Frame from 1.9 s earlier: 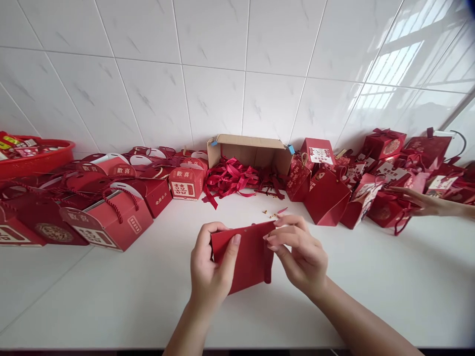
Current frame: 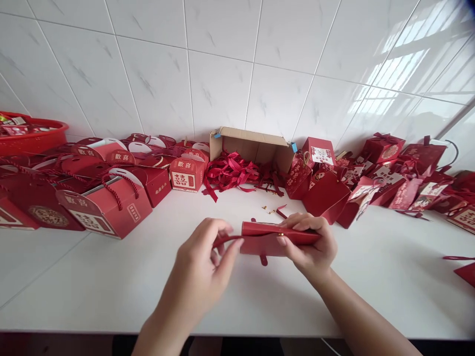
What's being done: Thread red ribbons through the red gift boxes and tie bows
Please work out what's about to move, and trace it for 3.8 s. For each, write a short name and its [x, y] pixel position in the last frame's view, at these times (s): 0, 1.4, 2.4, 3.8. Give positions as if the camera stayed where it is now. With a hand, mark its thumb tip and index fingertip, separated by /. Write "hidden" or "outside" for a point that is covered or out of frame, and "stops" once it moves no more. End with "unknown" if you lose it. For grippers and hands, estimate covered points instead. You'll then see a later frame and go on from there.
plain red gift box: [269, 240] [258, 264] stops
red handle strap: [237, 237] [241, 292] [247, 289] [245, 287]
left hand: [238, 244]/[234, 235] [242, 272]/[255, 272] [266, 266]/[270, 277] [261, 272]/[265, 285]
right hand: [279, 237]/[298, 235] [261, 298]/[275, 282] [263, 310]/[277, 285] [267, 300]/[283, 283]

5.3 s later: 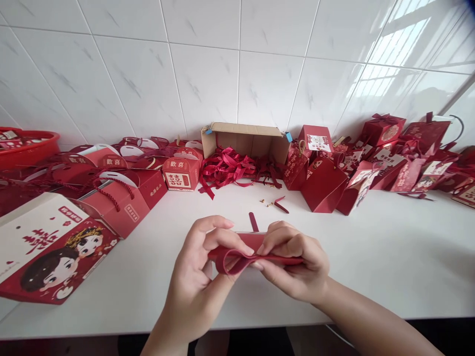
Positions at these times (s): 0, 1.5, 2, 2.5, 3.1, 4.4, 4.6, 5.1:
plain red gift box: [256, 251] hidden [365, 209] stops
red handle strap: [253, 222] [253, 222] [253, 222] [253, 222] [212, 267] [226, 240] [226, 241] [228, 244]
small brass fastener: hidden hidden hidden hidden [257, 212] [237, 235] stops

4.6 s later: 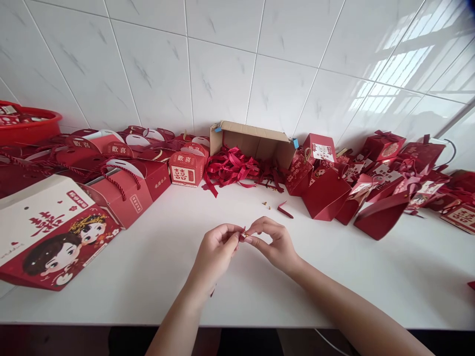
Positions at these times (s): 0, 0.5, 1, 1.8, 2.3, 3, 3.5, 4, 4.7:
cartoon couple gift box: [58, 233] [58, 233] [58, 233] [232, 240] [251, 246] [265, 253] [258, 255] [264, 249] [258, 243]
red handle strap: [239, 238] [244, 241] [235, 255] [262, 258] [246, 253] [256, 260] [242, 247] [255, 263] [251, 288]
small brass fastener: [245, 234] [246, 236] [254, 235] [257, 236] [259, 237] [266, 235] [267, 238] hidden hidden
right hand: [245, 239]/[244, 238] [248, 241]/[247, 237] [254, 239]/[253, 236] [288, 217]/[282, 217] [263, 237]/[262, 235] [268, 235]/[276, 217] [269, 239]/[285, 236] [270, 267]/[282, 261] [272, 271]/[284, 266]

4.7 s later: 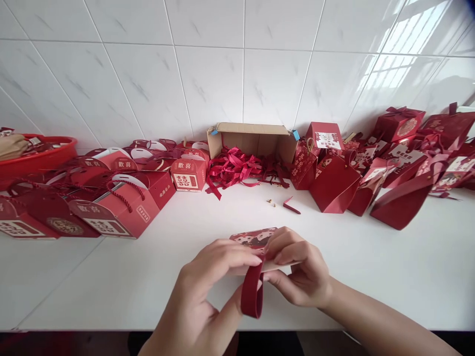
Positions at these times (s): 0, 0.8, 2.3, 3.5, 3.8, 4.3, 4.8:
cartoon couple gift box: [256, 245] [257, 247] [255, 251] [249, 255] [263, 242] [337, 187] [362, 190]
red handle strap: [252, 292] [243, 285] [253, 297] [259, 262] [269, 212] hidden hidden
left hand: [249, 286]/[263, 266] [251, 271]/[261, 257] [254, 279]/[267, 263] [252, 257]/[264, 248] [225, 231]/[211, 204] [234, 232]/[226, 214] [231, 229]/[224, 214]
right hand: [267, 276]/[279, 270] [265, 276]/[280, 270] [266, 276]/[281, 279] [266, 254]/[283, 247] [273, 257]/[274, 225] [333, 198]/[350, 197] [353, 199]/[376, 198]

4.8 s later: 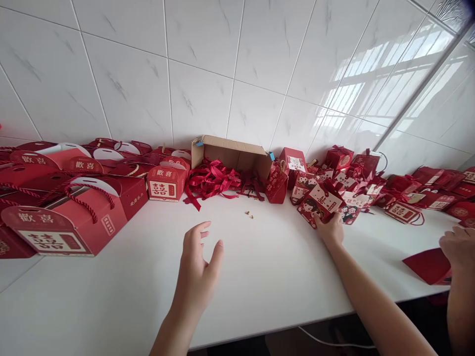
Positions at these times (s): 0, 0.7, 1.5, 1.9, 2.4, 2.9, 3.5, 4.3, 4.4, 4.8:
cartoon couple gift box: [320, 206] [339, 217] stops
bent red handle strap: hidden hidden [254, 214] [251, 219] [251, 219] [251, 219] [258, 219] [267, 219] stops
left hand: [220, 239]/[212, 225] [222, 237]/[212, 225] [228, 238]/[219, 227] [225, 240]/[217, 227] [87, 252]/[71, 242] [75, 258]/[56, 250] [100, 248]/[84, 239] [121, 242]/[111, 235] [123, 242]/[112, 235] [129, 239]/[119, 233]
right hand: [314, 213]/[329, 213] [337, 219]/[367, 216] [261, 225]/[256, 214] [269, 213]/[266, 206] [240, 231]/[238, 216] [164, 242]/[170, 227] [221, 214]/[226, 203] [273, 216]/[269, 217] [275, 215]/[270, 215] [271, 221]/[267, 219]

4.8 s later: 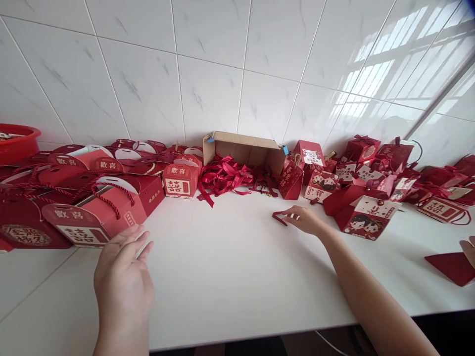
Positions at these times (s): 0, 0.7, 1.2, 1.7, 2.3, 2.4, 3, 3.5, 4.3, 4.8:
bent red handle strap: [280, 218] [279, 216] [281, 216] [282, 215] [291, 214] [292, 214] [289, 218] [289, 218] [289, 218] hidden
red gift box with rope handles: [96, 215] [96, 215] [96, 215] [96, 215] [104, 217] [113, 222] [199, 272] [216, 252] [220, 250] [204, 253]
long red ribbon: hidden hidden hidden hidden hidden hidden [206, 201] [266, 169] [305, 236] [261, 250]
left hand: [148, 235]/[139, 229] [146, 235]/[135, 231] [145, 239]/[132, 233] [123, 232]/[99, 225] [110, 221]/[58, 199] [111, 231]/[73, 204] [169, 268]/[180, 244] [186, 250]/[194, 257] [197, 252]/[229, 229] [207, 246]/[207, 257]
right hand: [285, 217]/[281, 215] [286, 207]/[283, 205] [278, 218]/[281, 218] [281, 217]/[277, 217] [286, 213]/[282, 206] [280, 213]/[275, 209] [206, 206]/[205, 203] [284, 148]/[277, 159] [295, 175]/[297, 176] [252, 205]/[255, 202]

